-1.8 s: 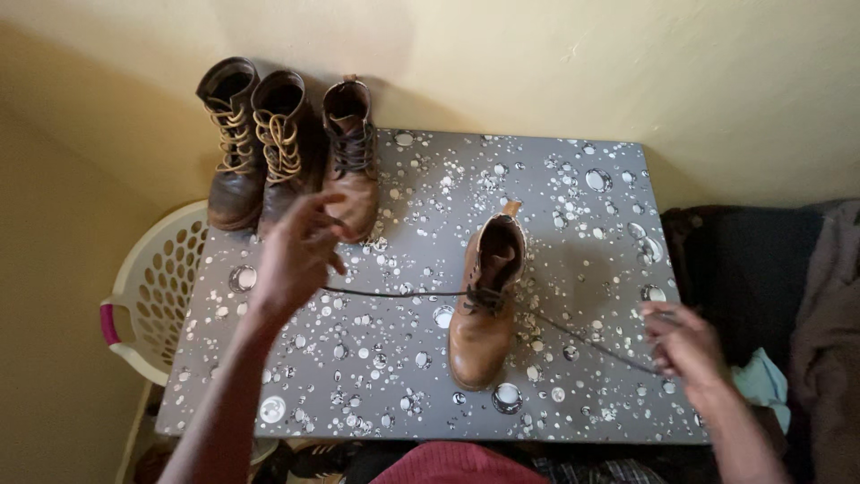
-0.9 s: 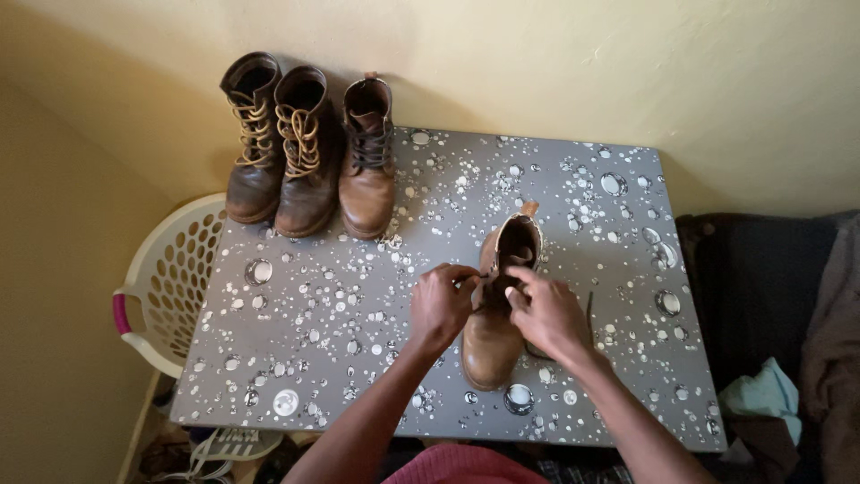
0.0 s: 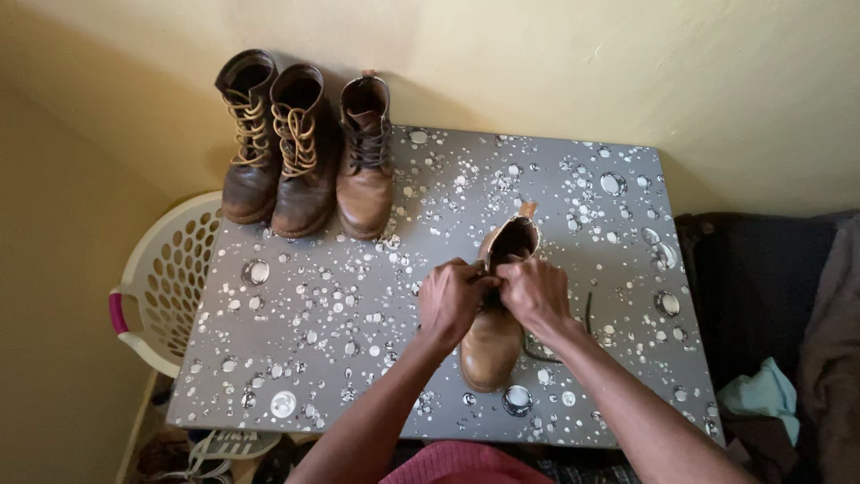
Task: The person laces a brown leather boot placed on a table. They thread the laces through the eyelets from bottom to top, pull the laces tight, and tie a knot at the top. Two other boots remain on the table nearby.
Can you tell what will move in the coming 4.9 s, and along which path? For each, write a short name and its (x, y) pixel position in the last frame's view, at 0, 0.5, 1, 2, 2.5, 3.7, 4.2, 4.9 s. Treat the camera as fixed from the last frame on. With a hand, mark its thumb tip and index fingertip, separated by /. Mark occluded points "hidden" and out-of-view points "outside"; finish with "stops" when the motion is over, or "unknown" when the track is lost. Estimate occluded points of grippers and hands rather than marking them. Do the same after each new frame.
dark boot lace: (492, 296) (495, 298) (502, 289) (506, 294) (511, 296) (543, 303) (520, 295) (517, 293)
left hand: (490, 281)/(486, 274) (483, 282)/(479, 273) (477, 281)/(473, 274) (488, 282)/(479, 277) (501, 285)/(505, 257) (502, 286)/(498, 284) (499, 289)/(498, 282) (507, 283)/(509, 268)
right hand: (507, 273)/(499, 277) (502, 277)/(499, 275) (709, 182)/(714, 173) (534, 304)/(541, 297) (517, 330)/(514, 326) (645, 307)/(635, 286) (525, 293)/(525, 291) (515, 291)/(518, 281)

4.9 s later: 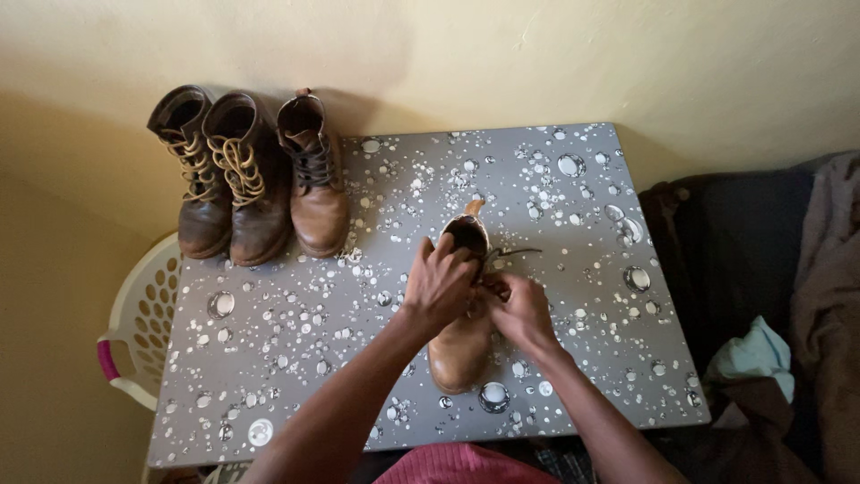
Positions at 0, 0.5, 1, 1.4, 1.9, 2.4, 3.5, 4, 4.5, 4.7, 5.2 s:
dark boot lace: (480, 292) (474, 290) (461, 290) (463, 291) (457, 285) (446, 304) (457, 300) stops
left hand: (469, 282)/(470, 267) (463, 289)/(469, 252) (452, 239)/(460, 234) (451, 218)/(456, 223) (302, 115)/(316, 123) (358, 246)/(367, 255) (425, 276)/(428, 271) (380, 262)/(388, 255) (427, 278)/(433, 270) (434, 277)/(435, 267) (436, 275)/(433, 262)
right hand: (477, 290)/(480, 279) (486, 286)/(497, 285) (485, 281)/(496, 284) (486, 283)/(499, 283) (485, 281)/(499, 280) (474, 282)/(489, 248) (515, 330)/(538, 336) (747, 286)/(734, 307) (642, 278)/(661, 304) (542, 297)/(544, 293) (473, 279)/(470, 270)

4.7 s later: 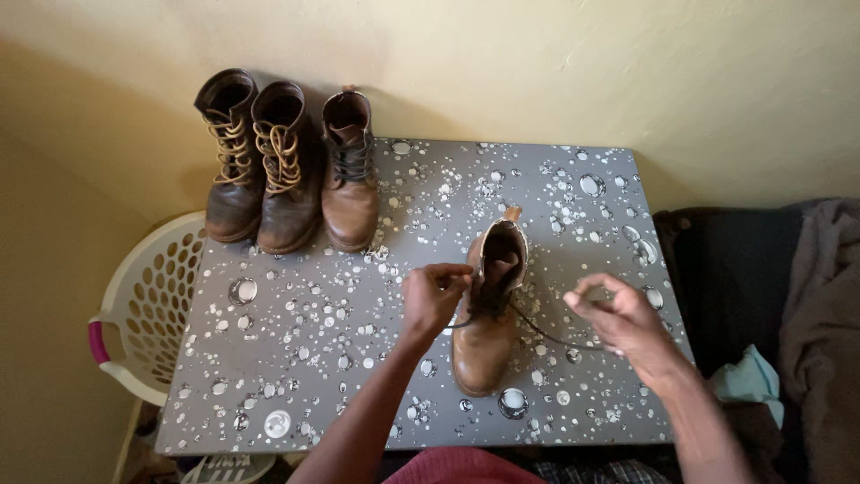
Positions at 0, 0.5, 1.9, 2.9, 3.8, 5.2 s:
dark boot lace: (489, 301) (484, 301) (489, 299) (507, 294) (485, 298) (486, 298)
left hand: (465, 277)/(466, 268) (468, 275)/(464, 263) (478, 266)/(469, 259) (503, 253)/(492, 252) (476, 210)/(451, 183) (483, 277)/(497, 276)
right hand: (575, 303)/(575, 299) (503, 282)/(499, 273) (552, 255)/(545, 250) (644, 196)/(629, 198) (534, 320)/(521, 306) (503, 281)/(516, 264)

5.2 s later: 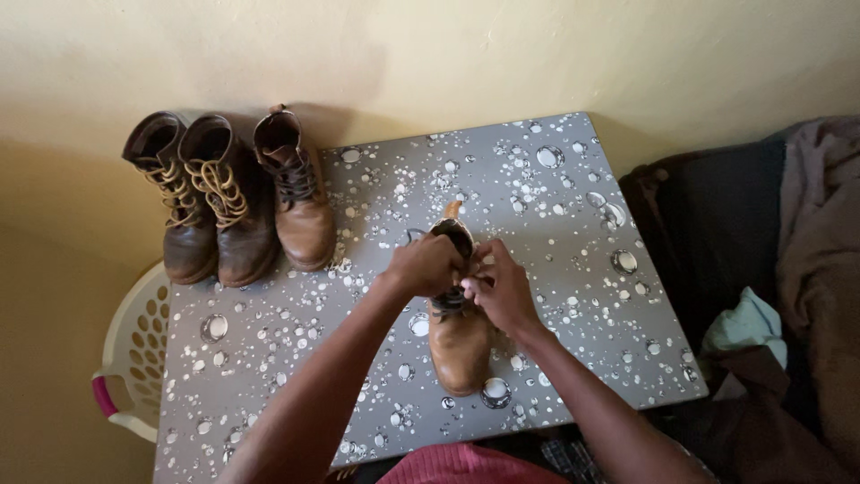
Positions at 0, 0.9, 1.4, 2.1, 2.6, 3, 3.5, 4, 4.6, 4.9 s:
left hand: (447, 280)/(462, 276) (411, 199)/(423, 205) (339, 148)/(347, 146) (369, 223)/(385, 230) (378, 274)/(404, 282) (397, 286)/(412, 283) (430, 296)/(436, 290) (426, 297)/(439, 279) (431, 281)/(433, 273) (435, 278)/(432, 266)
right hand: (467, 281)/(478, 261) (471, 268)/(484, 245) (474, 273)/(486, 254) (448, 258)/(452, 249) (446, 242)/(445, 250) (549, 191)/(544, 204) (449, 284)/(458, 282) (455, 270)/(456, 268) stops

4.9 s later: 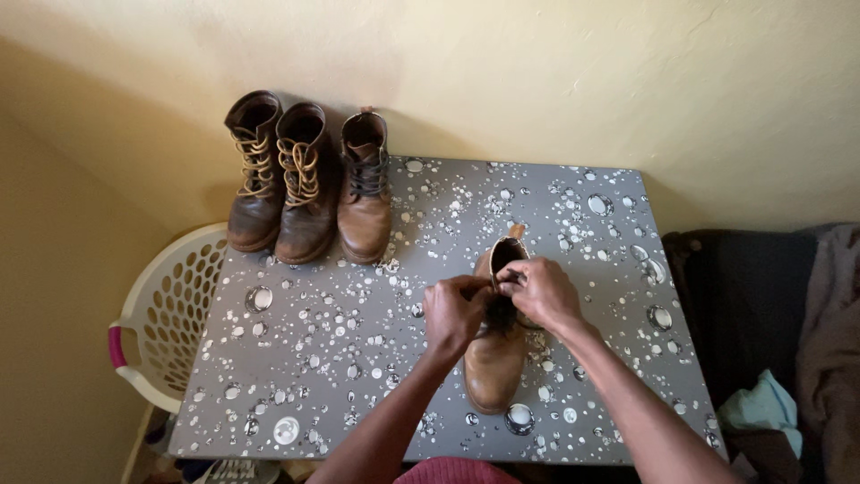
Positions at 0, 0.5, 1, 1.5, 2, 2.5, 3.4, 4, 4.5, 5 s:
left hand: (485, 289)/(483, 278) (504, 293)/(509, 269) (495, 289)/(492, 275) (514, 277)/(503, 273) (501, 239)/(507, 212) (511, 269)/(517, 259) (505, 290)/(515, 286) (513, 299)/(511, 282) (490, 287)/(491, 283) (509, 231)/(508, 230)
right hand: (504, 290)/(499, 283) (525, 283)/(522, 277) (597, 247)/(596, 243) (605, 237)/(600, 242) (549, 314)/(546, 296) (536, 313)/(536, 305) (528, 298)/(527, 290) (523, 289)/(531, 271) (524, 288)/(530, 269) (523, 291)/(527, 262)

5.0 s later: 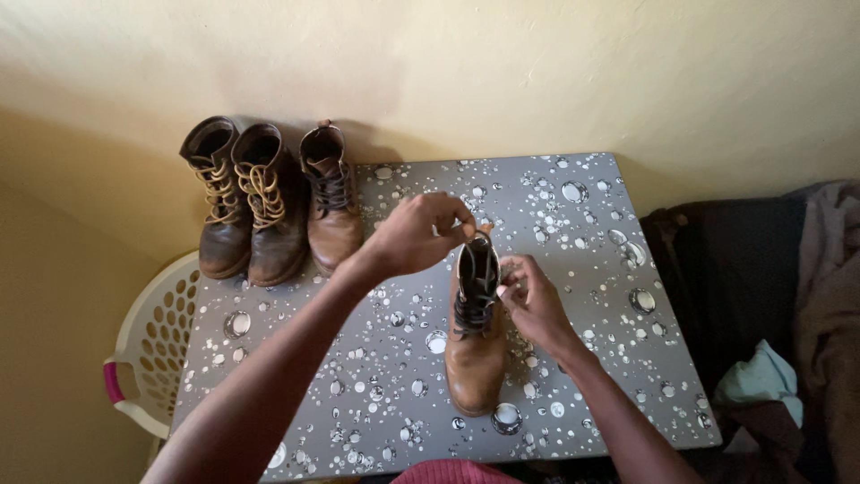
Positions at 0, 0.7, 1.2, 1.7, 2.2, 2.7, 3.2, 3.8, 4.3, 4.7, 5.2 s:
light brown leather boot: (476, 328) (476, 331) (475, 330) (471, 338) (467, 344) (452, 344) (454, 335) (464, 321) (466, 320) (467, 319) (476, 312)
dark boot lace: (473, 304) (478, 313) (479, 310) (480, 319) (476, 328) (461, 327) (461, 319) (461, 309) (463, 306) (466, 305) (476, 286)
left hand: (470, 231)/(471, 230) (481, 287)/(484, 273) (465, 300)/(475, 288) (465, 312)/(475, 304) (463, 322)/(471, 313) (457, 308)/(476, 308) (453, 291)/(459, 293) (468, 295)/(464, 276) (464, 291)/(460, 283) (465, 279)/(470, 280) (428, 302)/(426, 288)
right hand: (498, 289)/(500, 259) (510, 278)/(496, 266) (519, 280)/(488, 254) (492, 274)/(485, 276) (491, 290)/(481, 285) (490, 276)/(472, 274) (502, 279)/(478, 276) (481, 297)/(489, 281) (485, 292)/(484, 280) (484, 291)/(488, 281) (483, 263)/(485, 265)

